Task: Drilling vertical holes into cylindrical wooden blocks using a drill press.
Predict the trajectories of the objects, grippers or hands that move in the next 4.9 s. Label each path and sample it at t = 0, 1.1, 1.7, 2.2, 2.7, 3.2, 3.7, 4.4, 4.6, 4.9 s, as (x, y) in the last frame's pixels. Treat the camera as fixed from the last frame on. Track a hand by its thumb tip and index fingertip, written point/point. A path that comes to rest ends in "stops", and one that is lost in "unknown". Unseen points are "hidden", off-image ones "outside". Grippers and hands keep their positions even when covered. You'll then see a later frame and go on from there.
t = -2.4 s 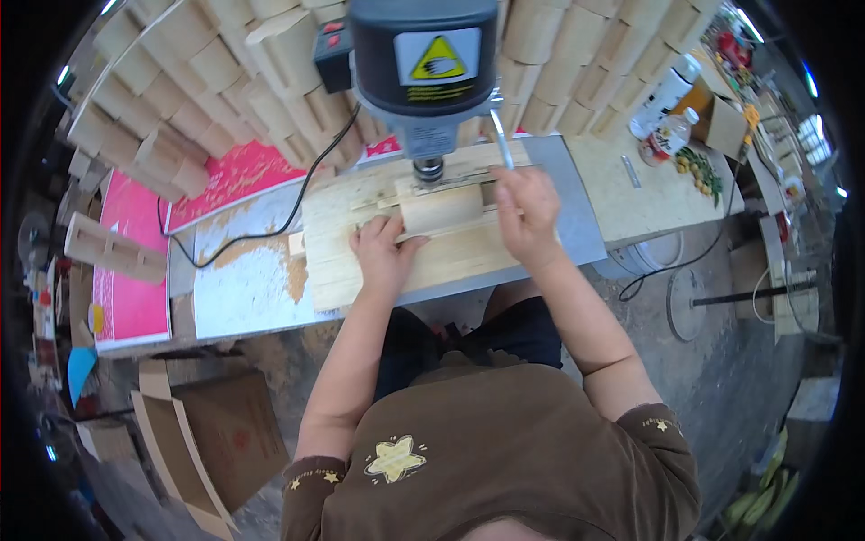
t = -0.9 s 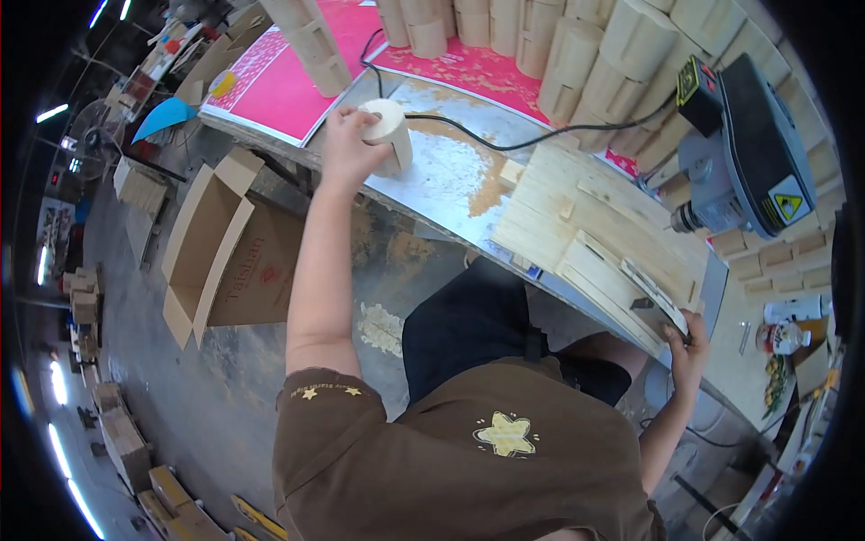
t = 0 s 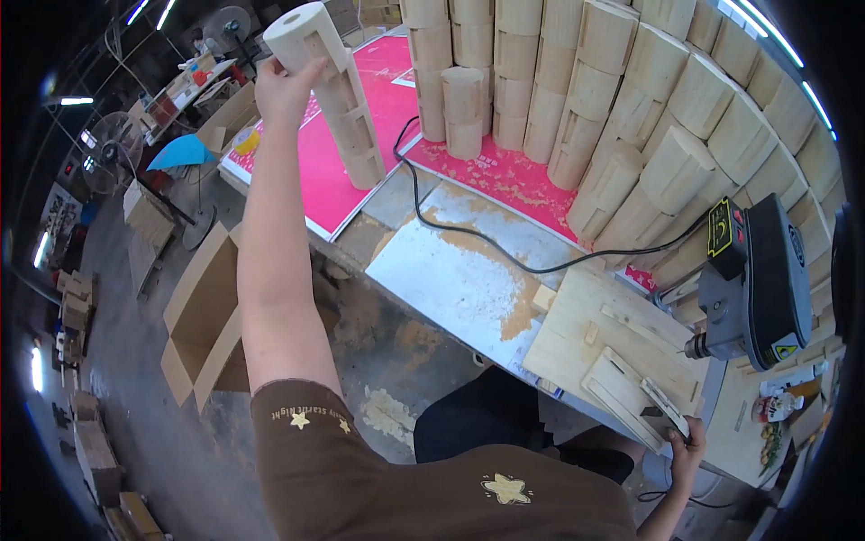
cylindrical wooden block: (305, 43) (318, 45) (313, 52) (280, 46) (268, 32) (272, 32) (276, 33) (280, 40) (280, 35) (284, 33)
stack of cylindrical wooden blocks: (351, 131) (351, 131) (344, 123) (314, 111) (305, 110) (306, 107) (310, 108) (311, 100) stops
wooden holding jig: (646, 403) (651, 411) (657, 421) (666, 434) (662, 434) (661, 432) (666, 436) (669, 440) (669, 439) (658, 424)
left hand: (323, 62)/(287, 59) (371, 137)/(315, 125) (375, 161)/(343, 157) (348, 147)/(318, 145) (336, 147)/(306, 144) (334, 150)/(310, 145) (335, 149)/(311, 144) (336, 140)/(311, 136) (339, 146)/(308, 144) (350, 163)/(323, 159)
right hand: (670, 435)/(680, 422) (674, 443)/(684, 430) (678, 448)/(688, 434) (684, 460)/(691, 451) (681, 461)/(690, 453) (681, 459)/(691, 448) (683, 466)/(692, 456) (685, 464)/(693, 455) (683, 470)/(691, 460) (676, 458)/(683, 447)

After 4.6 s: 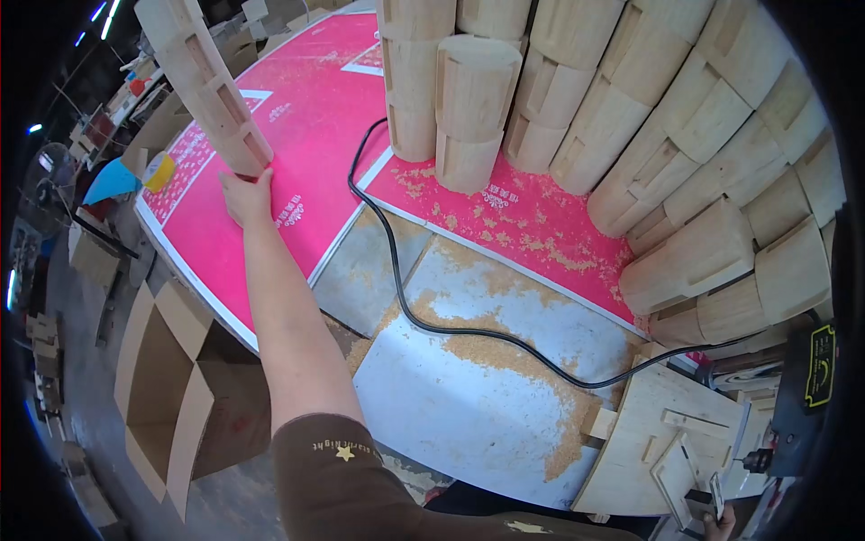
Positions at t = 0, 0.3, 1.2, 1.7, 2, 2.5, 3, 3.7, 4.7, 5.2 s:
cylindrical wooden block: (477, 87) (477, 87) (492, 97) (593, 244) (581, 208) (584, 218) (715, 522) (680, 520) (707, 463) (697, 453)
cylindrical wooden block: (466, 164) (466, 164) (488, 181) (556, 313) (548, 293) (552, 278) stops
wooden holding jig: (693, 487) (686, 480) (673, 483) (671, 481) (668, 478) (668, 488) (669, 491) (678, 479) (706, 448) (699, 438)
left hand: (268, 171)/(225, 173) (285, 196)/(247, 194) (506, 146)/(448, 117) (577, 278)/(524, 221) (567, 260)/(513, 205) (570, 232)/(489, 186) (671, 481)/(673, 413) (664, 492)/(658, 454) (651, 462)/(670, 430) (637, 450)/(649, 425)
right hand: (707, 517)/(713, 505) (702, 511)/(709, 498) (694, 512)/(702, 497) (688, 513)/(698, 503) (686, 511)/(697, 499) (687, 513)/(698, 503) (698, 497)/(707, 484) (704, 482)/(714, 466) (712, 446)/(729, 426) unknown

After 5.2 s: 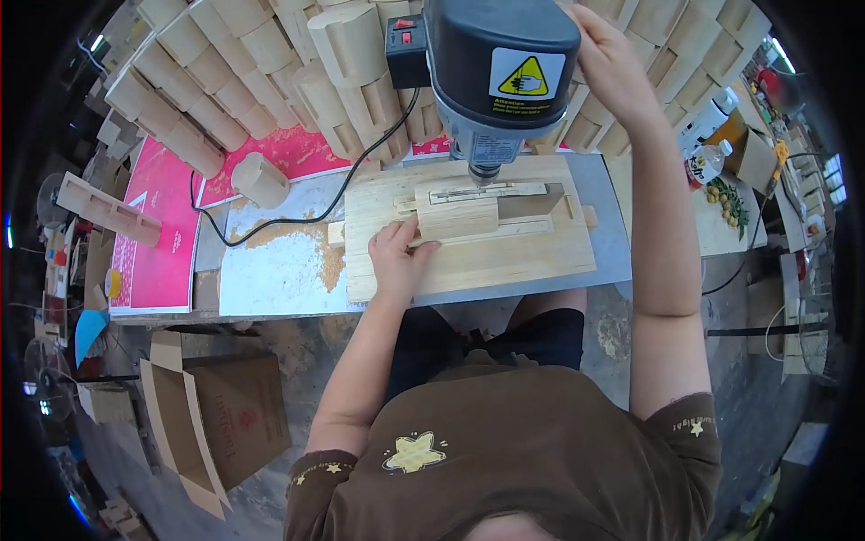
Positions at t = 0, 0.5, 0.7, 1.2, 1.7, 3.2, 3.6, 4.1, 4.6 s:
cylindrical wooden block: (457, 212) (455, 209) (450, 206) (459, 211) (478, 207) (492, 188) (388, 250) (439, 255) (483, 236)
wooden holding jig: (508, 207) (506, 206) (502, 201) (509, 209) (530, 200) (541, 180) (502, 233) (501, 249) (532, 236)
drill press feed lever with red knob: (574, 16) (611, 126) (587, 169) (572, 200) (592, 55) (585, 31) (585, 31) hidden hidden
left hand: (432, 247)/(417, 220) (430, 247)/(425, 220) (425, 245)/(420, 220) (434, 245)/(421, 237) (452, 238)/(448, 215) (477, 225)/(459, 200) (371, 265)/(364, 265) (413, 236)/(413, 258) (469, 282)/(445, 240)
right hand: (566, 15)/(565, 15) (596, 107)/(603, 131) (578, 164)/(578, 163) (561, 193)/(560, 184) (577, 36)/(576, 54) (545, 184)/(538, 155) (552, 229)/(553, 208) (536, 240)/(537, 218) (538, 232)/(540, 205)

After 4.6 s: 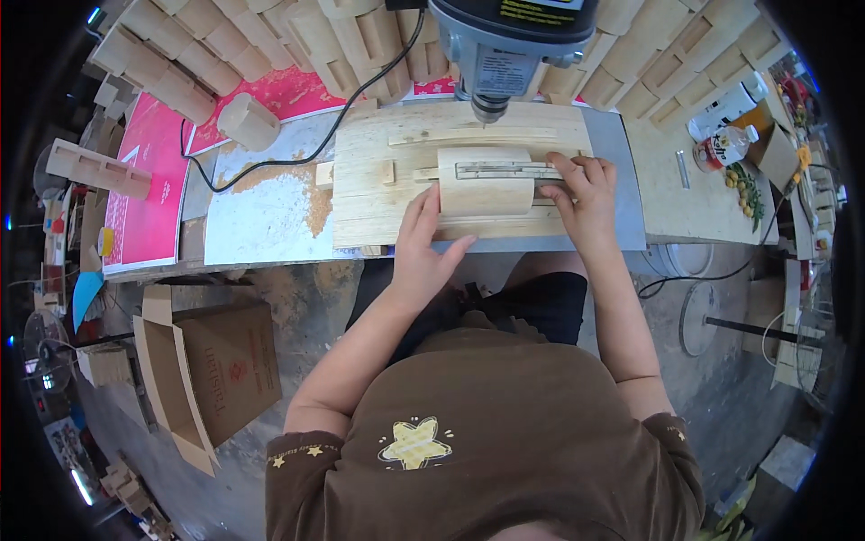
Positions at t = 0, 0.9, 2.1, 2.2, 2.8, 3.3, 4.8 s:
cylindrical wooden block: (485, 184) (460, 152) (493, 152) (495, 152) (492, 152) (496, 151) (478, 182)
wooden holding jig: (541, 189) (520, 154) (550, 155) (551, 154) (546, 156) (553, 155) (536, 188)
drill press feed lever with red knob: hidden outside (635, 4) (636, 4) (580, 147) hidden hidden
left hand: (467, 233)/(442, 186) (436, 192)/(420, 158) (462, 189)/(451, 153) (463, 189)/(454, 153) (461, 190)/(450, 155) (463, 190)/(448, 155) (454, 203)/(428, 179)
right hand: (547, 186)/(552, 156) outside outside outside (562, 143)/(559, 134) outside (546, 187)/(550, 161)

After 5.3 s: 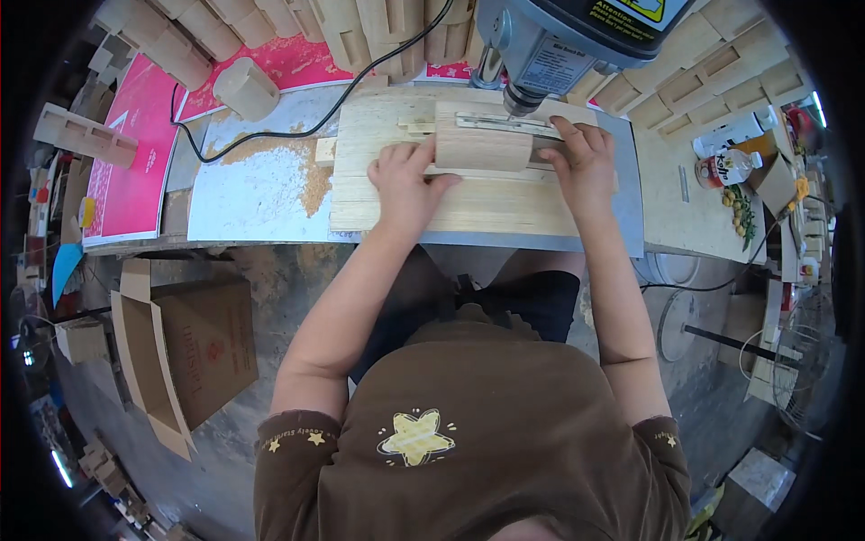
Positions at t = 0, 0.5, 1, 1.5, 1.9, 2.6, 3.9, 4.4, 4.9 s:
cylindrical wooden block: (482, 141) (472, 141) (470, 141) (471, 144) (472, 143) (505, 145) stops
wooden holding jig: (539, 149) (530, 148) (527, 146) (530, 148) (529, 150) (559, 153) stops
drill press feed lever with red knob: hidden hidden hidden (625, 152) (671, 125) (670, 120) outside stops
left hand: (453, 181)/(437, 138) (439, 182)/(430, 143) (438, 180)/(430, 143) (435, 177)/(430, 149) (441, 184)/(430, 145) (473, 183)/(462, 146) (471, 179)/(461, 147) (471, 179)/(459, 145) (478, 176)/(464, 141)
right hand: (547, 151)/(556, 119) outside outside (605, 143)/(601, 135) (665, 109)/(651, 104) (664, 107)/(652, 108) (756, 508)/(745, 524) unknown

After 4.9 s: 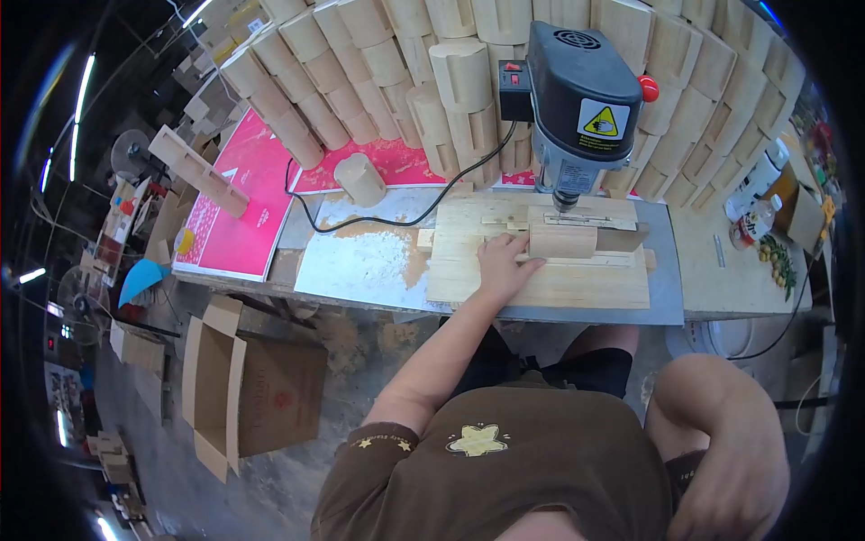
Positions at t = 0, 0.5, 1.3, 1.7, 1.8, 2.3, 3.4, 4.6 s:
cylindrical wooden block: (562, 234) (562, 230) (294, 270) (293, 261) (294, 259) (248, 219) (254, 203) (254, 203)
cylindrical wooden block: (359, 180) (359, 180) (359, 180) (359, 180) (359, 180) (359, 180) (438, 185) (548, 257)
wooden holding jig: (605, 239) (608, 234) (579, 271) (585, 269) (589, 271) (596, 283) (574, 280) (595, 265)
left hand: (541, 264)/(530, 235) (545, 256)/(530, 229) (329, 271)/(303, 262) (330, 268)/(288, 259) (330, 268)/(297, 263) (271, 227)/(254, 231) (442, 212)/(413, 161) (530, 290)/(513, 249)

